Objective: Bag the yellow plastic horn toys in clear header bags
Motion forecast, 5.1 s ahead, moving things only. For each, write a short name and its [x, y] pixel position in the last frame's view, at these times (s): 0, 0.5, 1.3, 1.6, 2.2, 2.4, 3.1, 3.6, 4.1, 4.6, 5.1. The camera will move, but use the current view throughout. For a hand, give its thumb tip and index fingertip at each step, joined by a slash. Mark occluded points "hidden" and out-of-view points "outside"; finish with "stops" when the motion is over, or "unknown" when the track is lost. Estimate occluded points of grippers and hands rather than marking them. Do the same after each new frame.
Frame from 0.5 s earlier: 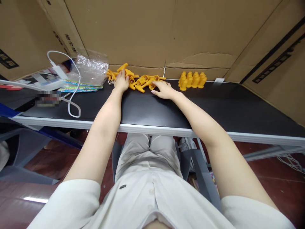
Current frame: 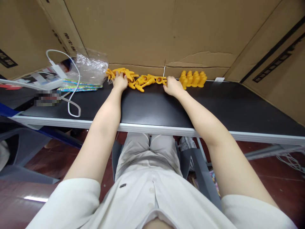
yellow T-handle with metal spiral: [163, 81] [165, 76] [150, 74] [150, 75] [152, 76] [152, 76] [152, 75] [151, 76] [148, 74] [133, 69] [118, 63]
yellow horn-shaped plastic sleeve: [167, 82] [170, 79] [161, 77] [162, 77] [161, 80] [162, 80] [163, 77] [163, 78] [174, 73] [192, 84] [191, 84]
left hand: [130, 71]/[125, 76] [142, 73]/[137, 67] [149, 79]/[152, 70] [149, 80]/[152, 70] [148, 82]/[153, 71] [150, 82]/[154, 71] [150, 81]/[153, 69] [150, 82]/[153, 70] [145, 79]/[147, 70] [137, 73]/[137, 66] [136, 71]/[128, 58]
right hand: [162, 85]/[164, 81] [164, 77]/[169, 77] [160, 80]/[157, 74] [159, 79]/[158, 73] [158, 81]/[159, 79] [159, 80]/[160, 76] [160, 79]/[160, 76] [161, 79]/[161, 76] [169, 72]/[172, 70] [193, 83]/[192, 79] [192, 83]/[193, 79]

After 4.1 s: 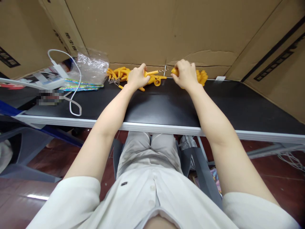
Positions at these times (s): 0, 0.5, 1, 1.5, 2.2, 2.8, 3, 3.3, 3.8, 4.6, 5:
yellow T-handle with metal spiral: [149, 73] [134, 68] [119, 62] [120, 67] [120, 67] hidden hidden hidden hidden hidden hidden
yellow horn-shaped plastic sleeve: [175, 71] [193, 83] [191, 82] [191, 83] stops
left hand: [146, 78]/[148, 70] [138, 72]/[138, 65] [137, 70]/[128, 57] [133, 73]/[129, 65] [128, 75]/[125, 68] unknown
right hand: [170, 71]/[172, 69] [194, 82]/[193, 78] [193, 81]/[194, 78] [195, 85]/[198, 75] [184, 71]/[187, 70] [188, 75]/[190, 72] [186, 74]/[188, 72] [182, 72]/[186, 73] [183, 73]/[186, 74] [159, 89]/[155, 78] [159, 88]/[157, 80]

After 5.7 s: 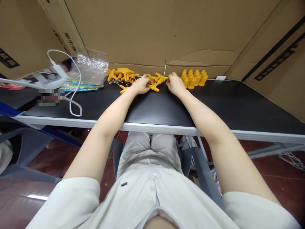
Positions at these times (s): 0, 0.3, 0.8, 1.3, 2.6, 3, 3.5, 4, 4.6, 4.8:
yellow T-handle with metal spiral: [161, 78] [168, 68] [149, 71] [150, 73] [154, 78] [149, 73] [124, 64] [123, 67] [127, 68] [126, 68]
yellow horn-shaped plastic sleeve: [168, 82] [175, 73] [161, 73] [162, 76] [164, 76] [187, 64] [200, 84] stops
left hand: [150, 90]/[153, 83] [150, 89]/[153, 80] [147, 78]/[152, 68] [147, 78]/[152, 68] [153, 83]/[155, 79] [146, 80]/[148, 76] [138, 74]/[132, 62] [137, 80]/[132, 68] [139, 80]/[131, 70] [139, 81]/[131, 69]
right hand: [171, 82]/[166, 81] [173, 73]/[171, 71] [165, 74]/[159, 76] [160, 80]/[158, 74] [164, 76]/[161, 75] [183, 66]/[185, 61] [193, 71]/[197, 76] unknown

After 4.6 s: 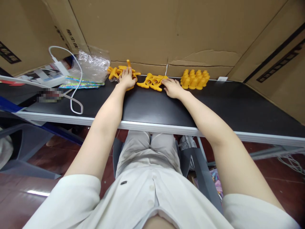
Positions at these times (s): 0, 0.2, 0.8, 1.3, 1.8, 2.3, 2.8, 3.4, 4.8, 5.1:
yellow T-handle with metal spiral: hidden hidden [159, 87] [155, 76] [154, 69] [154, 76] [154, 76] [155, 84] [136, 64] [122, 63]
yellow horn-shaped plastic sleeve: hidden hidden [166, 83] [167, 78] [164, 74] [165, 75] [165, 76] [183, 66] [182, 82] [183, 82]
left hand: [141, 79]/[132, 68] [141, 79]/[133, 68] [139, 80]/[131, 70] [152, 76]/[153, 66] [152, 79]/[158, 64] [154, 81]/[156, 73] [153, 82]/[156, 72] [153, 85]/[151, 83] [136, 71]/[135, 65] [131, 70]/[127, 63]
right hand: [166, 88]/[161, 81] [164, 90]/[157, 80] [167, 88]/[162, 81] [166, 81]/[165, 76] [165, 77]/[162, 72] [167, 71]/[162, 72] [165, 77]/[163, 74] [177, 67]/[177, 64] [180, 84]/[181, 77] [178, 82]/[183, 77]

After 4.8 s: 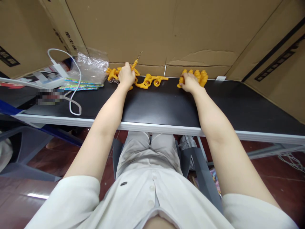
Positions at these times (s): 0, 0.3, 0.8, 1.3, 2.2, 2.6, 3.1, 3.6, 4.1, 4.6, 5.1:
yellow T-handle with metal spiral: [134, 65] [121, 65] [120, 68] [119, 68] hidden hidden hidden hidden hidden hidden hidden
yellow T-handle with metal spiral: [163, 78] [163, 78] [163, 78] [163, 78] [164, 79] [164, 79] [166, 78] [163, 65] [150, 70] [151, 74] [151, 76]
yellow horn-shaped plastic sleeve: [157, 82] [157, 82] [157, 82] [157, 82] [165, 82] [168, 82] [172, 80] [172, 72] [162, 73] [162, 77] [161, 78]
left hand: [135, 72]/[134, 66] [129, 71]/[126, 64] [134, 76]/[129, 69] [129, 71]/[126, 67] [126, 70]/[127, 68] [133, 72]/[125, 66] [134, 85]/[129, 79] [141, 75]/[137, 64] [147, 77]/[151, 67] [148, 78]/[152, 70] [150, 82]/[151, 74]
right hand: [179, 84]/[180, 77] [177, 82]/[181, 77] [176, 81]/[181, 76] [177, 81]/[180, 74] [154, 88]/[154, 80] [164, 86]/[169, 79] [172, 83]/[172, 80] [171, 75]/[170, 69] [162, 78]/[159, 67] [162, 80]/[160, 73] [161, 81]/[159, 77]

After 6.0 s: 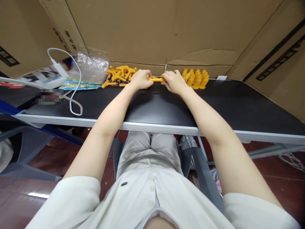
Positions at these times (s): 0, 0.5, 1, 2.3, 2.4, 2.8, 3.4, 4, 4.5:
yellow T-handle with metal spiral: [152, 79] [154, 83] [152, 85] [129, 68] [129, 69] [129, 69] [129, 69] hidden hidden
yellow horn-shaped plastic sleeve: [162, 80] [163, 79] [161, 80] [178, 79] [178, 79] [177, 79] [177, 80] [178, 80] hidden
left hand: [153, 84]/[153, 78] [154, 86]/[152, 87] [152, 88]/[149, 89] [141, 83]/[132, 68] [142, 84]/[133, 69] [139, 80]/[132, 70] [137, 77]/[131, 69] [144, 78]/[142, 69] [146, 77]/[146, 70]
right hand: [161, 83]/[159, 78] [163, 78]/[161, 76] [162, 82]/[159, 79] [178, 81]/[178, 72] [178, 81]/[179, 71] [179, 78]/[178, 75] [175, 81]/[173, 78] [175, 81]/[174, 80] [167, 85]/[164, 78]

